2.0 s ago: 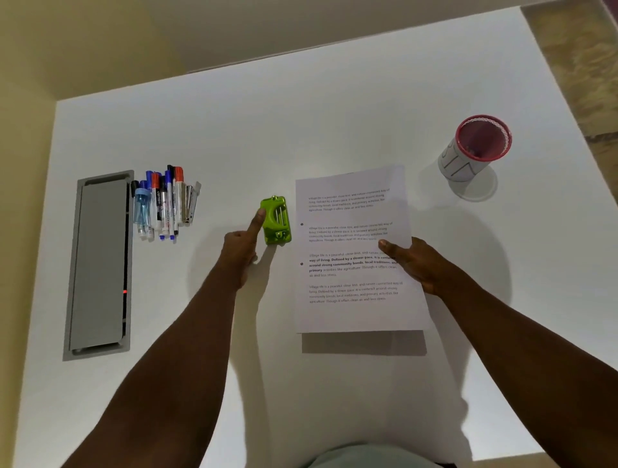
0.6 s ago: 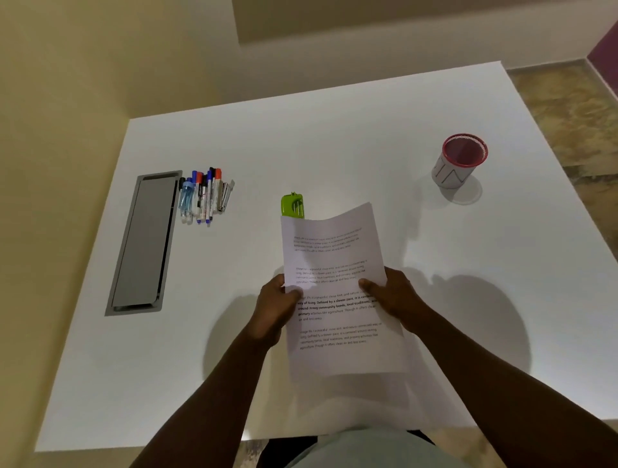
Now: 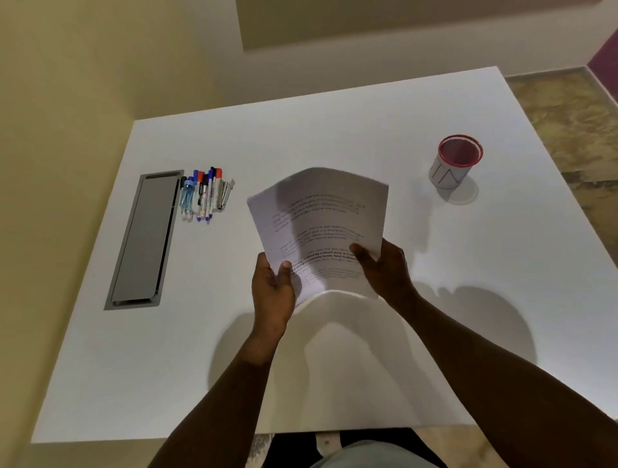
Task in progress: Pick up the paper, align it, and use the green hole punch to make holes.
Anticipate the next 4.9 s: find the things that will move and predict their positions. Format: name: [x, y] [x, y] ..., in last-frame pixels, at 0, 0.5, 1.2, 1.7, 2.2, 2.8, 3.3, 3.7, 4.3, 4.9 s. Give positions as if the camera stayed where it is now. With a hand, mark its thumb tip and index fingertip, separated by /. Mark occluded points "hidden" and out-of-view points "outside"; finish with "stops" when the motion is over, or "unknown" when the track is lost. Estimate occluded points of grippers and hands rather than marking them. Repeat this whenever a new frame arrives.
stack of printed paper sheets: [321, 237] [329, 246] [330, 225] [335, 228] [337, 216] [338, 207] [341, 208] [340, 211] [335, 215] [333, 208]
left hand: [286, 264]/[283, 250] [290, 276]/[282, 260] [300, 248]/[286, 232] [301, 247]/[287, 230] [302, 230]/[279, 211] [304, 222]/[285, 202] [313, 226]/[292, 205] [307, 232]/[293, 211] [308, 242]/[297, 224] [305, 232]/[291, 215]
right hand: [354, 244]/[356, 237] [357, 260]/[358, 246] [368, 225]/[367, 216] [375, 223]/[375, 209] [381, 218]/[381, 199] [376, 206]/[379, 188] [376, 211]/[378, 192] [374, 216]/[376, 197] [369, 228]/[367, 212] [369, 217]/[368, 199]

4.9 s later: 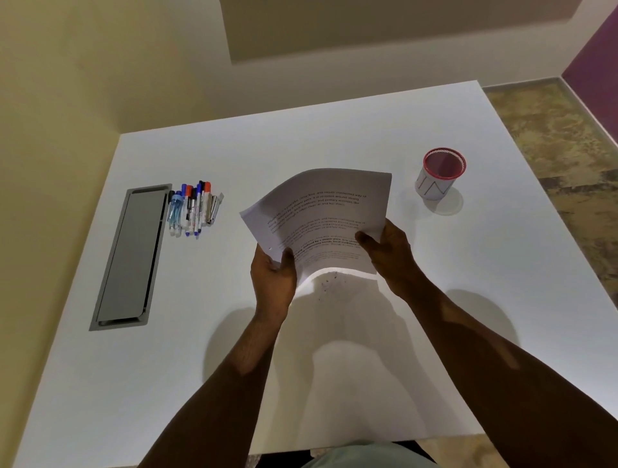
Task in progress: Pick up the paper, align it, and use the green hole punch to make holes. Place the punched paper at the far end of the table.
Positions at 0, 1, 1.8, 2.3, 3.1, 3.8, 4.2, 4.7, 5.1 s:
stack of printed paper sheets: [322, 224] [315, 248] [290, 297] [235, 303] [242, 187] [261, 156] stops
left hand: [295, 248]/[280, 231] [279, 262]/[280, 247] [247, 296]/[247, 287] [189, 302]/[191, 295] [201, 187]/[199, 181] [229, 155]/[231, 152] [234, 156]/[234, 154] [237, 160]/[223, 154] [240, 187]/[238, 181]
right hand: [357, 232]/[356, 214] [353, 234]/[350, 227] [321, 274]/[321, 267] [259, 278]/[263, 273] [263, 161]/[268, 159] [277, 138]/[282, 138] [282, 137]/[293, 138] [282, 143]/[297, 143] [281, 173]/[291, 170]

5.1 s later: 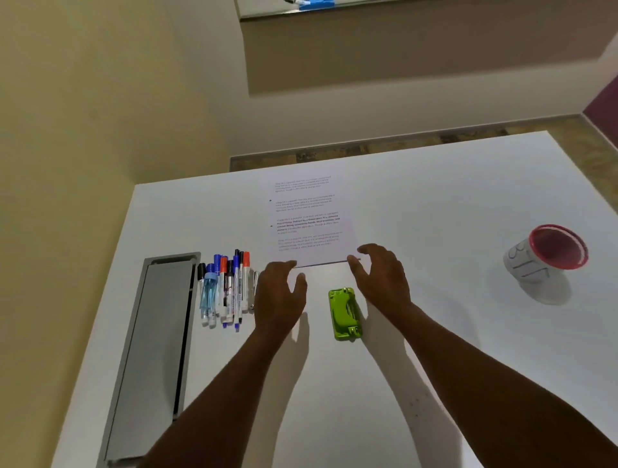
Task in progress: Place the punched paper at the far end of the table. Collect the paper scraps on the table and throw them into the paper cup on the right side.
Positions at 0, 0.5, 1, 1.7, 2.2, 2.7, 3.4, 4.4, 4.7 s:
small paper scraps: [417, 405] [417, 405] [417, 405] [417, 405] [417, 405] [417, 405] [405, 395] [404, 418] [412, 402]
left hand: [302, 276]/[295, 264] [335, 415]/[329, 392] outside/[331, 463] [381, 421]/[355, 380] [386, 424]/[357, 381] stops
right hand: [352, 258]/[361, 249] [403, 388]/[404, 367] outside [454, 415]/[480, 375] [422, 394]/[428, 345] [440, 434]/[437, 379] [413, 410]/[417, 366] [437, 442]/[427, 437] [429, 415]/[423, 412]

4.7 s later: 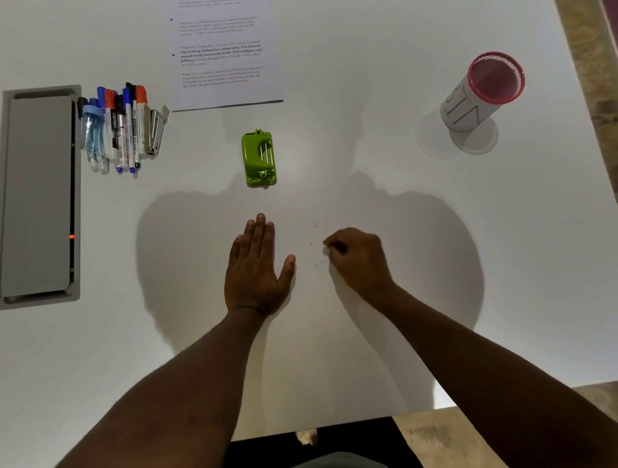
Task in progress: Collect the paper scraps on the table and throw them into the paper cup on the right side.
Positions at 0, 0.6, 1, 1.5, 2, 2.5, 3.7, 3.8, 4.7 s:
small paper scraps: [326, 247] [412, 134] [519, 58] [321, 258] [321, 258] [321, 258] hidden hidden [319, 229]
right hand: [331, 247]/[325, 244] [416, 135]/[417, 128] [510, 68]/[522, 56] [532, 41]/[523, 36] [530, 56]/[526, 41] [430, 144]/[425, 136] [313, 306]/[301, 266] [307, 289]/[297, 249] [315, 242]/[338, 206]

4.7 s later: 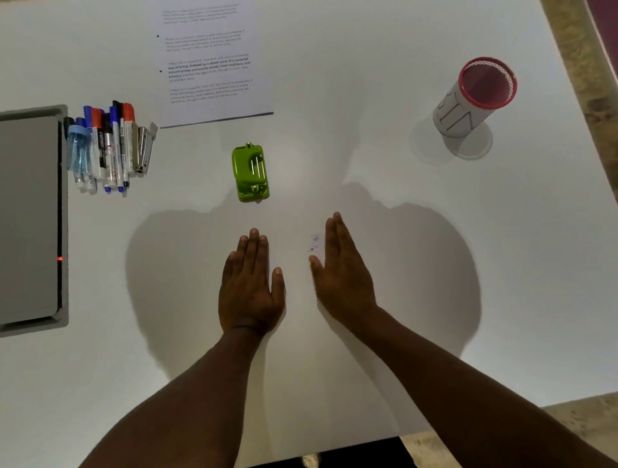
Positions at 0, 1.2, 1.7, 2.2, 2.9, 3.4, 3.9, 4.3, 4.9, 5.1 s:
small paper scraps: [314, 242] [337, 231] [414, 140] [497, 78] hidden hidden hidden hidden hidden hidden
right hand: [310, 256]/[333, 218] [338, 230]/[335, 225] [413, 146]/[413, 140] [503, 75]/[505, 70] [514, 39]/[495, 36] [330, 257]/[346, 214] [320, 301]/[345, 254] [310, 267]/[332, 224] [317, 274]/[304, 236] [329, 273]/[335, 233]

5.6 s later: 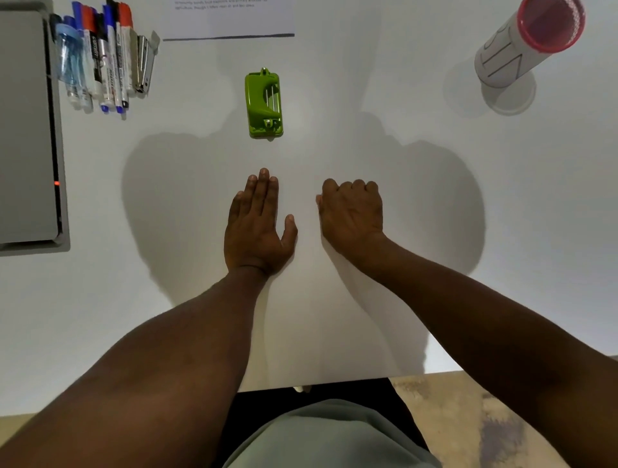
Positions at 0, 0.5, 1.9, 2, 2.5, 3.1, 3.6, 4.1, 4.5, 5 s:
right hand: [324, 193]/[337, 197] [335, 201]/[332, 206] [579, 4]/[574, 12] [572, 1]/[572, 4] outside [324, 242]/[347, 203] [329, 210]/[352, 171] [335, 221]/[329, 181] [316, 237]/[336, 197] [324, 222]/[329, 187]

